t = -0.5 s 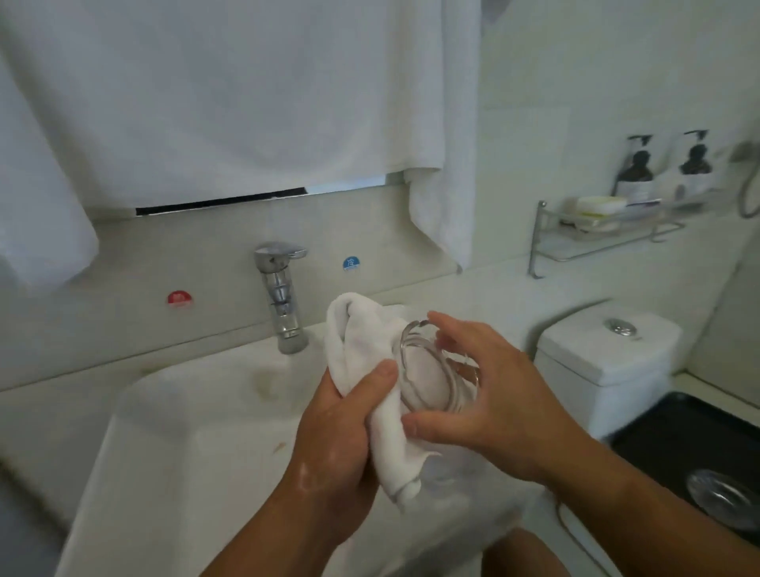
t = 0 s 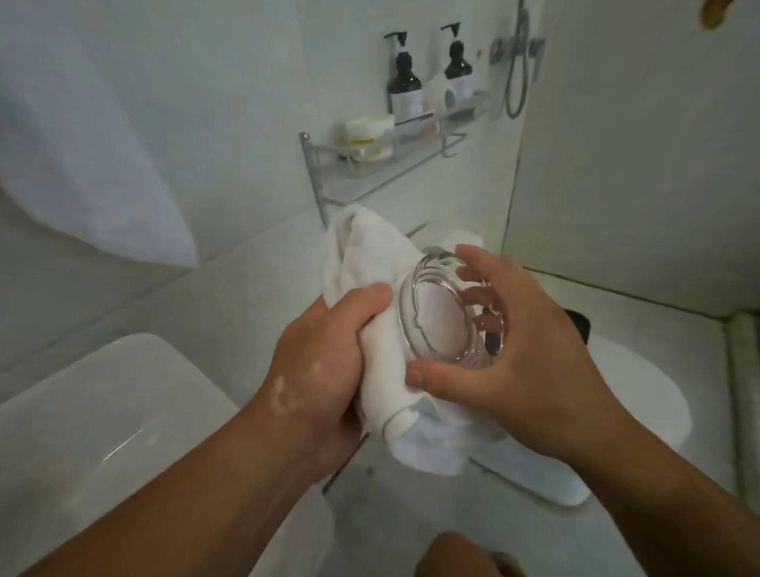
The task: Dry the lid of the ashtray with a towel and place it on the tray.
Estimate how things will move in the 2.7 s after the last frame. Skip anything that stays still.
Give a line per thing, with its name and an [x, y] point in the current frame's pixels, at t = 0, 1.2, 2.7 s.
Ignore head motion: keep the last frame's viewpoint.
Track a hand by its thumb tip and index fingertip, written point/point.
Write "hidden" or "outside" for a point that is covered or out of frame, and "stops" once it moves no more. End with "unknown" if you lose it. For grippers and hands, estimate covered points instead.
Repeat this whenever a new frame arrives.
white towel: [392, 333] [530, 297] [533, 330]
clear glass ashtray lid: [451, 312] [575, 290] [568, 349]
left hand: [382, 298]/[402, 291] [525, 280]/[519, 299] [514, 321]/[505, 317]
right hand: [412, 391]/[450, 239] [557, 299]/[575, 278] [555, 361]/[574, 331]

